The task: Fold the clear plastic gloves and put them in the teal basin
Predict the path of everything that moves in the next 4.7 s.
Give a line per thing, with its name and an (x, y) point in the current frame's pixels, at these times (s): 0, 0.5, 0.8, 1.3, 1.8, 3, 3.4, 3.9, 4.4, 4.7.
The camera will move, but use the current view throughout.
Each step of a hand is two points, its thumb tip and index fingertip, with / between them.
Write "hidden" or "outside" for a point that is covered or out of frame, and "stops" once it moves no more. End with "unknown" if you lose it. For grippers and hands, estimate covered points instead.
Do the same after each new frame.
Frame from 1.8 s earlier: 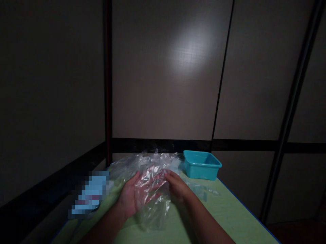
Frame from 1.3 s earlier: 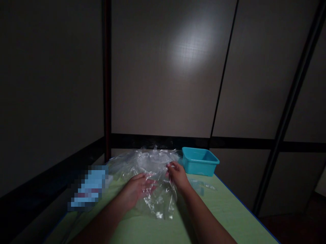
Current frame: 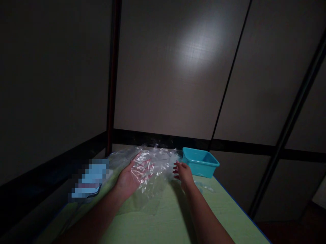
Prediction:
clear plastic glove: (150, 178) (149, 180) (158, 179) (155, 177) (157, 167) (163, 176) (154, 187) (157, 187) (159, 191) (152, 198)
left hand: (138, 160)/(142, 154) (139, 159)/(146, 157) (150, 171)/(145, 185) (148, 190)/(141, 187) (137, 161)/(135, 165) (140, 161)/(136, 151) (136, 160)/(133, 149) (143, 170)/(144, 159) (152, 177)/(156, 171) (151, 170)/(152, 165)
right hand: (175, 160)/(174, 165) (167, 166)/(168, 170) (179, 159)/(178, 162) (180, 159)/(180, 162) (180, 158)/(180, 163) (175, 164)/(170, 163) (166, 176)/(168, 180) (169, 177)/(170, 178) (167, 176)/(168, 178) (164, 179)/(163, 186)

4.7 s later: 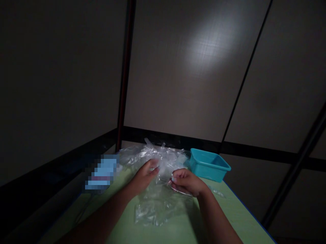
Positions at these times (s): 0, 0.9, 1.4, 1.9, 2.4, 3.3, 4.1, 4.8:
clear plastic glove: (160, 197) (166, 197) (176, 188) (167, 192) (159, 218) (159, 216) (165, 215) (160, 221)
left hand: (159, 168)/(160, 164) (146, 153)/(154, 163) (154, 166)/(163, 181) (143, 155)/(152, 175) (154, 160)/(153, 162) (156, 179)/(154, 179) (169, 234)/(173, 192) (165, 202)/(168, 183)
right hand: (172, 179)/(171, 185) (175, 174)/(177, 180) (185, 164)/(180, 165) (177, 174)/(175, 179) (174, 186)/(173, 189) (175, 193)/(174, 191) (177, 185)/(180, 184) (168, 235)/(170, 203)

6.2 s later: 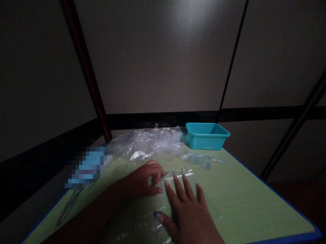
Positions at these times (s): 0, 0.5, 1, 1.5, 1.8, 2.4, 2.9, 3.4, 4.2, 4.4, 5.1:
clear plastic glove: (155, 205) (158, 203) (159, 205) (159, 207) (160, 208) (165, 206) (167, 205) (165, 205) (162, 205) stops
left hand: (161, 192)/(157, 186) (161, 174)/(169, 165) (168, 186)/(175, 178) (166, 201)/(175, 180) (162, 206)/(171, 180) (161, 197)/(168, 170) (161, 197)/(169, 173) (152, 158)/(155, 156) (156, 182)/(152, 170) (155, 185)/(151, 173) (152, 164)/(147, 160)
right hand: (161, 214)/(166, 182) (174, 193)/(172, 183) (178, 192)/(177, 185) (170, 201)/(173, 178) (172, 204)/(175, 180) (185, 194)/(187, 173) outside/(159, 229) unknown

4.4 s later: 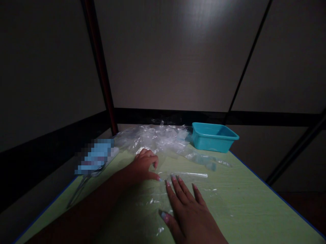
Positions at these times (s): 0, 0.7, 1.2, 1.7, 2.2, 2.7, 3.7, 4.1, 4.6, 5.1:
left hand: (159, 180)/(156, 168) (157, 160)/(152, 156) (158, 158)/(154, 158) (160, 158)/(161, 152) (162, 161)/(164, 153) (163, 161)/(164, 154) (162, 162)/(165, 155) stops
right hand: (164, 215)/(166, 184) (164, 216)/(166, 183) (183, 204)/(184, 175) (189, 192)/(188, 169) (200, 202)/(203, 164) (259, 211)/(209, 172) (216, 186)/(214, 180) (221, 184)/(214, 169) (232, 183)/(212, 162) (235, 183)/(214, 166)

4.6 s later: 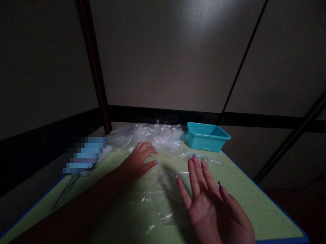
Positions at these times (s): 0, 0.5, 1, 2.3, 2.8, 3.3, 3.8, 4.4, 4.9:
clear plastic glove: (161, 197) (161, 197) (161, 197) hidden (164, 195) (171, 189) (174, 185) (175, 184) (173, 191)
left hand: (157, 162)/(159, 155) (157, 162)/(159, 156) (148, 152)/(144, 156) (153, 159)/(150, 161) (159, 185)/(161, 162) (164, 183)/(166, 173) (155, 196)/(171, 192) (164, 183)/(162, 187) (166, 184)/(168, 180)
right hand: (222, 181)/(204, 161) (225, 181)/(206, 165) (213, 180)/(209, 181) unknown

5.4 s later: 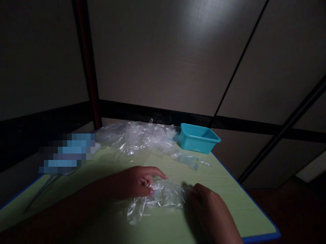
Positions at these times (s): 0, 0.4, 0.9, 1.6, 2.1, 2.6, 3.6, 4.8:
clear plastic glove: (161, 197) (164, 196) (167, 194) (168, 192) (166, 194) (168, 193) (164, 190) (165, 190)
left hand: (152, 194)/(164, 182) (152, 194)/(159, 193) (153, 198)/(159, 188) (153, 192)/(158, 190) (159, 182)/(158, 191) (158, 177)/(160, 186) (152, 205)/(152, 192) (153, 193)/(153, 190)
right hand: (193, 194)/(193, 202) (202, 191)/(196, 181) (203, 194)/(196, 185) (200, 187)/(198, 180) (186, 189)/(191, 166) unknown

